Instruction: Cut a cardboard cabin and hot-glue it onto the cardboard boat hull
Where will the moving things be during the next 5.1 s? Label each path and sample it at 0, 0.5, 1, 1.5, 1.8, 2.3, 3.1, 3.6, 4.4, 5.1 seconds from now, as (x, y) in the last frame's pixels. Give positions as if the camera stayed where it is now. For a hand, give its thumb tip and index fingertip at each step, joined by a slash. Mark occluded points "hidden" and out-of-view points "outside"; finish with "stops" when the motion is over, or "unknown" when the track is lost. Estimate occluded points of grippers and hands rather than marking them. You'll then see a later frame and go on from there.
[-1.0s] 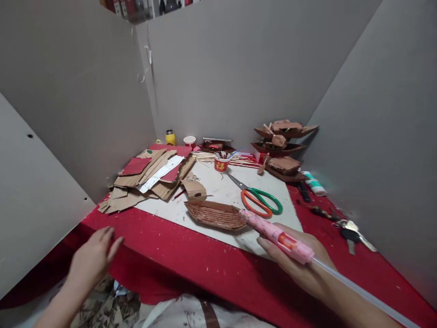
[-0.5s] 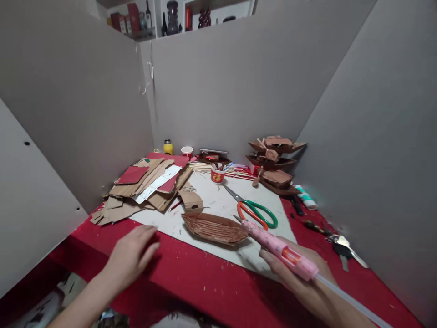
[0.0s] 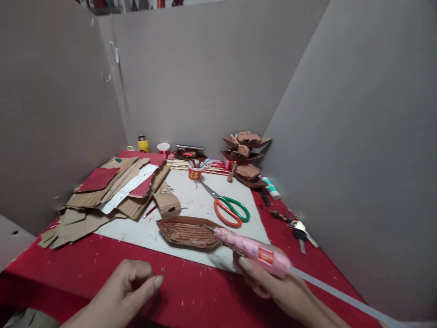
pink hot glue gun: (258, 254) (250, 246) (257, 246) (257, 245) (259, 244) (254, 241) (255, 236) (257, 235) (254, 231) (269, 240)
left hand: (163, 275)/(150, 305) (225, 264)/(222, 259) (225, 267)/(220, 273) (225, 274)/(220, 277) (219, 286)/(223, 287) (215, 292)/(224, 293) (216, 290)/(224, 291) (216, 288)/(223, 291) (212, 292)/(208, 290) (151, 185)/(149, 200)
right hand: (237, 258)/(226, 254) (232, 253)/(225, 261) (239, 252)/(242, 269) (245, 250)/(245, 276) (249, 252)/(252, 277) (247, 247)/(249, 271) (254, 237)/(256, 263) (256, 236)/(263, 264) (253, 233)/(252, 253) (251, 239)/(246, 257)

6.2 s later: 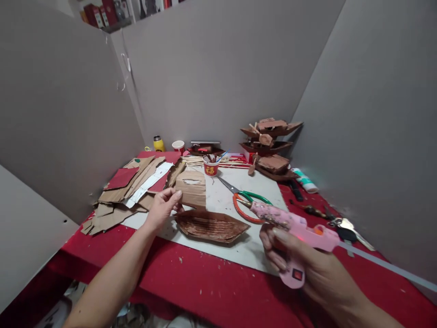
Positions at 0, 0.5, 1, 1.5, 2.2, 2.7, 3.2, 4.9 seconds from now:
pink hot glue gun: (298, 230) (311, 223) (311, 215) (255, 200) (241, 203) (225, 209) (225, 209) (231, 211)
curved cardboard cabin piece: (191, 190) (208, 202) (204, 206) (208, 215) (211, 213) (209, 218) (211, 218) (216, 221)
left hand: (182, 191)/(177, 201) (197, 208)/(191, 215) (191, 203)/(187, 198) (194, 207)/(193, 206) (201, 214)/(197, 195) (200, 222)/(200, 207) (200, 223)/(201, 216) (207, 212)/(213, 214)
right hand: (270, 230)/(264, 240) (279, 216)/(271, 230) (278, 212)/(271, 222) (235, 210)/(231, 191) (228, 214)/(229, 207) (221, 216)/(230, 216) (225, 214)/(233, 216) (230, 213)/(240, 215)

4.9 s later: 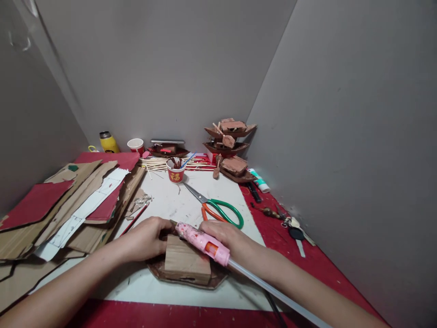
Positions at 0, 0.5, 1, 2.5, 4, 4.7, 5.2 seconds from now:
pink hot glue gun: (203, 243) (220, 221) (217, 219) (213, 223) (213, 223) (212, 224) (266, 227)
curved cardboard cabin piece: (186, 259) (184, 258) hidden (187, 256) (187, 256) (187, 253) (181, 245)
brown cardboard boat hull: (187, 277) (198, 268) (192, 260) (198, 259) (199, 257) (194, 258) (188, 251)
left hand: (173, 247)/(181, 246) (166, 248)/(172, 257) unknown
right hand: (202, 247)/(214, 250) (207, 232)/(193, 212) (212, 235)/(196, 209) (212, 237)/(194, 218) (215, 238)/(196, 221) (208, 239)/(194, 217) (236, 229)/(227, 204)

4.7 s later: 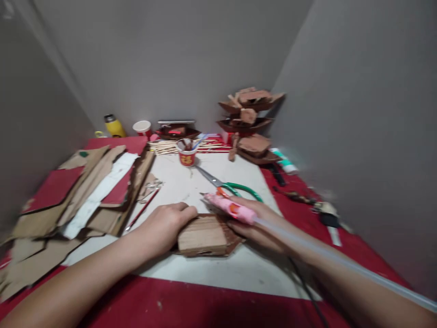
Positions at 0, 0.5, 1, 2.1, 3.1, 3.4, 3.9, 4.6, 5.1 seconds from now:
pink hot glue gun: (229, 208) (299, 212) (293, 268) (235, 241) (249, 246) (247, 241) (267, 238) (268, 235) (268, 234)
curved cardboard cabin piece: (202, 235) (195, 227) (197, 231) (197, 235) (201, 239) (200, 234) (210, 235) (211, 238) (212, 241)
brown cardboard boat hull: (210, 241) (204, 233) (206, 235) (197, 248) (196, 241) (196, 245) (203, 246) (206, 249) (209, 252)
left hand: (185, 224)/(194, 225) (176, 224)/(182, 225) (178, 226)/(184, 228) (174, 227)/(191, 226) (178, 225)/(193, 223) (177, 220)/(195, 222) (182, 224)/(198, 223) (179, 229)/(197, 227) (187, 237)/(195, 229)
right hand: (224, 222)/(209, 200) (260, 214)/(249, 186) (251, 265)/(237, 246) (219, 249)/(215, 232) (222, 246)/(218, 216) (221, 245)/(218, 225) (228, 241)/(233, 237) (230, 241)/(238, 235) (234, 242)/(247, 249)

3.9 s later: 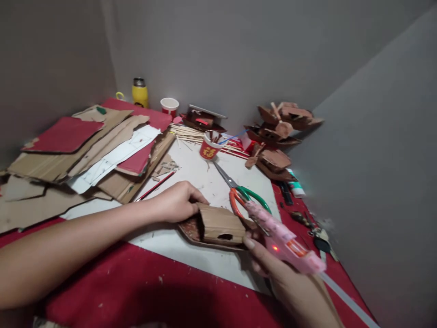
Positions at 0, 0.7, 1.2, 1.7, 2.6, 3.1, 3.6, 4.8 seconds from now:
pink hot glue gun: (285, 242) (289, 240) (289, 238) (290, 239) (273, 234) (274, 235) (263, 241) hidden
curved cardboard cabin piece: (223, 226) (222, 229) (224, 232) (227, 236) (224, 229) (225, 231) (225, 232) (230, 232)
brown cardboard boat hull: (213, 235) (214, 238) (217, 242) (221, 244) (215, 239) (217, 238) (219, 239) (230, 243)
left hand: (196, 209)/(211, 213) (192, 213)/(209, 216) (199, 222)/(207, 217) (206, 228)/(211, 224) (196, 219)/(204, 205) (217, 263)/(217, 242) (217, 253)/(213, 249) (213, 245)/(213, 256)
right hand: (243, 236)/(243, 234) (244, 237)/(248, 233) (246, 239)/(256, 248) (248, 239)/(258, 250) (252, 239)/(244, 210) (257, 243)/(247, 212) (257, 254)/(244, 218) unknown

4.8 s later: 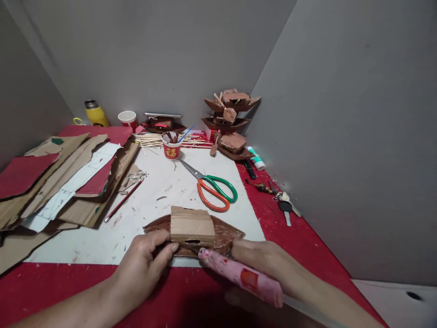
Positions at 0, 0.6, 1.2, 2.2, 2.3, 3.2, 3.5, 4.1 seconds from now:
pink hot glue gun: hidden (227, 267) (215, 257) (217, 257) (223, 257) (254, 228) (262, 221) (262, 221)
left hand: (177, 243)/(182, 253) (177, 242)/(179, 257) (175, 242)/(180, 255) (174, 241)/(179, 254) (174, 241)/(178, 255) (174, 246)/(173, 264) (174, 246)/(175, 263) (177, 252)/(185, 262)

